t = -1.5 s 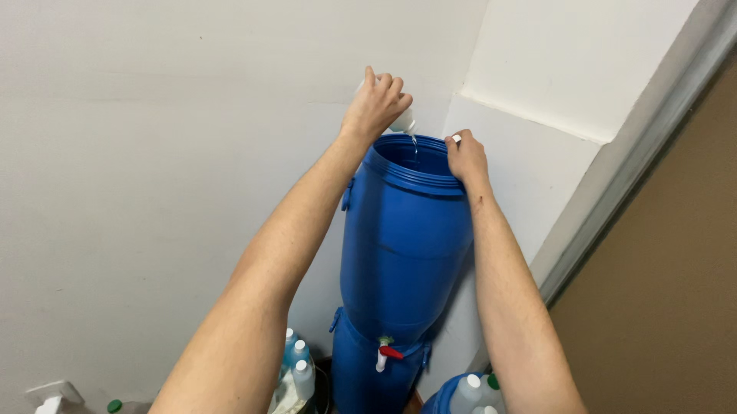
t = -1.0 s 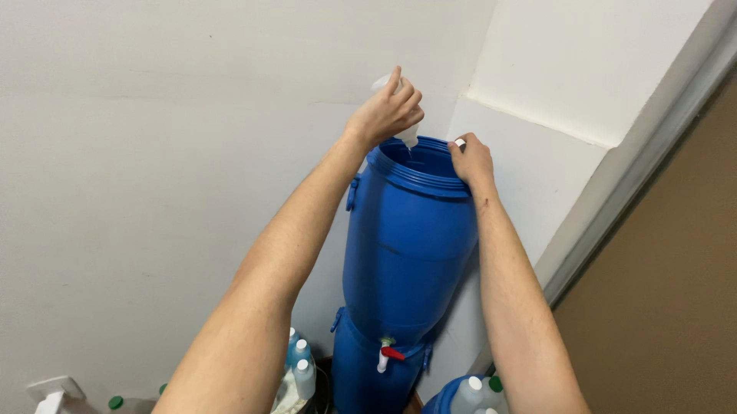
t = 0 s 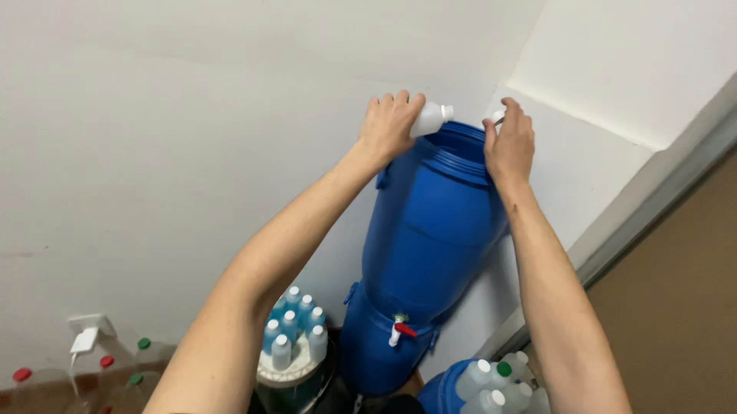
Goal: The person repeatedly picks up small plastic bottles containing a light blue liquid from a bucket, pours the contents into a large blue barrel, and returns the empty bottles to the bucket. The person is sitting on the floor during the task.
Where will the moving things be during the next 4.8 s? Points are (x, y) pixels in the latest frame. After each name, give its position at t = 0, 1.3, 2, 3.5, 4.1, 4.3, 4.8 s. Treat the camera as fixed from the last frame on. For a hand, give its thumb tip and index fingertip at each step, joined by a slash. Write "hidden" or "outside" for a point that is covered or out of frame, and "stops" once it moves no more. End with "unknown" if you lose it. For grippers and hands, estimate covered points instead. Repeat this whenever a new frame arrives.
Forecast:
small translucent plastic bottle: (419, 121) outside outside (322, 350) (309, 355) (306, 347) (306, 347)
white bottle cap: (497, 116) (345, 404) (345, 403) (334, 342) (314, 342) (308, 335) (308, 335)
left hand: (404, 125)/(416, 105) outside outside (313, 335)/(320, 334) (302, 326)/(310, 327) (289, 331)/(301, 327) (301, 372)/(307, 363)
right hand: (488, 124)/(502, 110) outside (388, 409)/(367, 410) (336, 362)/(338, 349) (317, 360)/(318, 347) (323, 345)/(322, 336) (336, 333)/(335, 319)

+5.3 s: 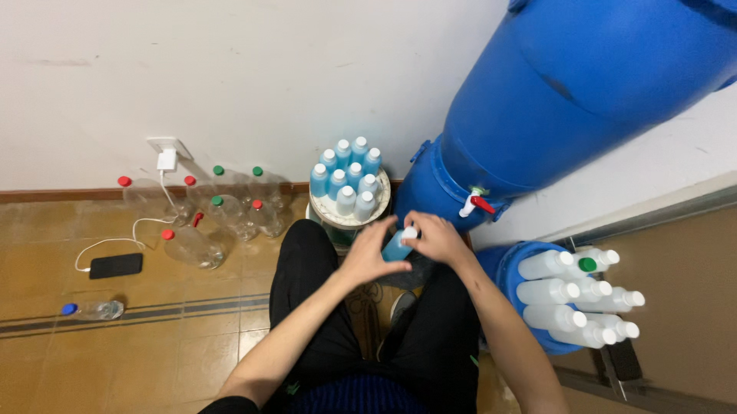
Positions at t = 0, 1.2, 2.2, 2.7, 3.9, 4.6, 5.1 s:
small translucent plastic bottle: (398, 246) (405, 297) (412, 291) (489, 180) outside outside outside
white bottle cap: (410, 235) (419, 295) (461, 250) outside outside outside outside
left hand: (409, 266)/(395, 219) (422, 312)/(423, 283) (425, 305)/(428, 276) (492, 200)/(487, 163) outside outside outside
right hand: (409, 240)/(411, 230) (419, 302)/(416, 296) (453, 254)/(448, 238) outside outside outside outside

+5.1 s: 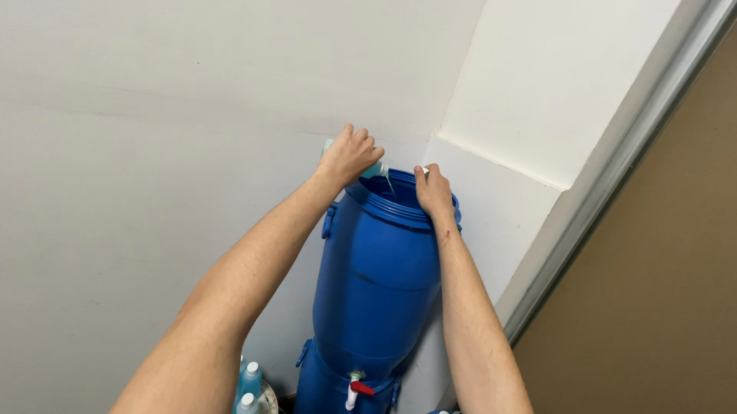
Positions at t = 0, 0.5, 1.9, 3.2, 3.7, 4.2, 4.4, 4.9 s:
small translucent plastic bottle: (357, 160) (348, 194) (346, 272) (391, 190) outside outside outside outside
white bottle cap: (425, 170) (413, 204) (403, 285) (459, 182) (408, 301) outside outside outside
left hand: (355, 159)/(368, 153) (351, 189)/(361, 186) (353, 264)/(359, 263) (388, 197)/(390, 172) outside/(309, 382) outside outside outside
right hand: (419, 170)/(423, 176) (408, 204)/(413, 208) (397, 280)/(403, 281) (448, 180)/(455, 183) (409, 283)/(432, 259) outside outside outside

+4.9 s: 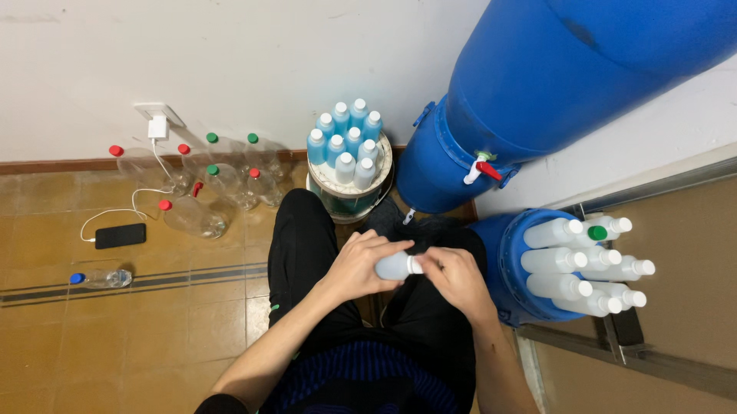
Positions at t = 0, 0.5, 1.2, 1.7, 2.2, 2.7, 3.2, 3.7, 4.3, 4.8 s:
small translucent plastic bottle: (393, 267) (390, 246) (400, 167) (384, 154) (383, 152) (383, 152) (383, 152) (383, 152) (383, 152) hidden
small translucent plastic bottle: (372, 128) (372, 128) (372, 128) (374, 126) (372, 125) (405, 186) (406, 252) (427, 246) (521, 189) outside
white bottle cap: (416, 265) (410, 240) (419, 155) (390, 142) (387, 141) (387, 141) (387, 141) (387, 141) (387, 141) hidden
white bottle cap: (374, 116) (374, 116) (374, 116) (383, 134) (392, 153) (401, 173) (402, 242) (430, 233) outside hidden
left hand: (400, 287)/(408, 248) (398, 261)/(403, 225) (375, 184)/(378, 161) (372, 120)/(382, 120) (373, 122)/(376, 113) (400, 181)/(406, 161) (434, 246)/(408, 224) (442, 234)/(420, 216) outside outside
right hand: (417, 270)/(422, 267) (420, 254)/(421, 259) (416, 169)/(422, 161) (389, 160)/(391, 151) (397, 155)/(401, 144) (383, 201)/(393, 170) (381, 253)/(392, 230) (393, 240)/(406, 213) (480, 165)/(500, 150) outside

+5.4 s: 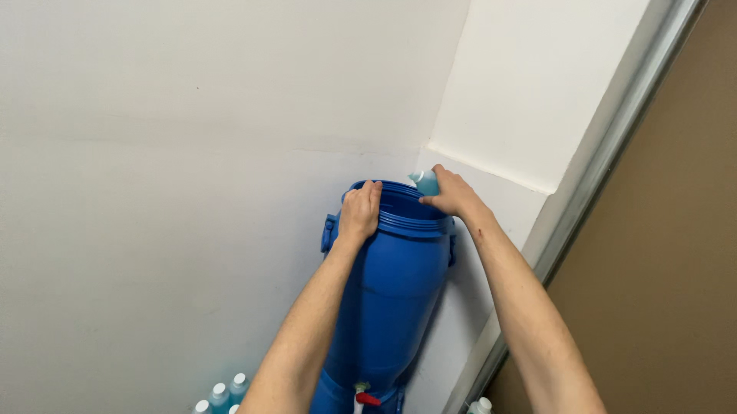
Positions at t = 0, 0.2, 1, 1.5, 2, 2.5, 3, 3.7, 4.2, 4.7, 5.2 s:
small translucent plastic bottle: (435, 184) (438, 186) (438, 185) (437, 184) (434, 182) (438, 180) (441, 172) (434, 164) (421, 158) (417, 175) (376, 263)
white bottle cap: hidden hidden (373, 191) (373, 190) (373, 191) (372, 191) (372, 192) (370, 191) (370, 192) (369, 193) (334, 246)
left hand: (379, 184)/(373, 200) (380, 183)/(374, 199) (383, 184)/(372, 196) (384, 183)/(373, 196) (383, 183)/(372, 196) (383, 184)/(373, 196) (382, 185)/(372, 197) (381, 185)/(371, 196) (380, 186)/(370, 198) (379, 186)/(369, 198) (340, 245)/(339, 248)
right hand: (422, 199)/(433, 179) (428, 202)/(438, 180) (434, 199)/(437, 177) (434, 198)/(435, 175) (437, 194)/(434, 174) (444, 192)/(437, 174) (447, 190)/(436, 170) (432, 169)/(419, 165) (416, 164)/(407, 165) (415, 177)/(403, 178) (365, 286)/(376, 248)

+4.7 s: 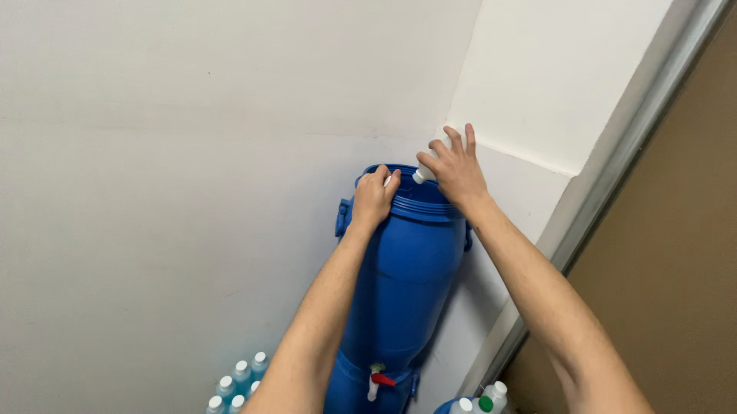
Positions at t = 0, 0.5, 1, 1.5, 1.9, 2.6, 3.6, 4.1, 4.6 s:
small translucent plastic bottle: (439, 160) (393, 253) (326, 398) outside outside (303, 357) (288, 384) (280, 383) (280, 385)
white bottle cap: (388, 179) (350, 236) (306, 371) outside outside (314, 339) (280, 376) (272, 373) (274, 377)
left hand: (399, 172)/(388, 185) (358, 234)/(357, 238) (316, 374)/(303, 359) outside outside (273, 396)/(275, 387) (271, 390)/(279, 388) (267, 390)/(276, 388) (265, 392)/(274, 392)
right hand: (436, 162)/(424, 163) (384, 276)/(396, 237) outside/(321, 375) outside/(317, 412) outside (296, 361)/(311, 338) (292, 393)/(290, 377) (295, 388)/(287, 368) (280, 392)/(281, 376)

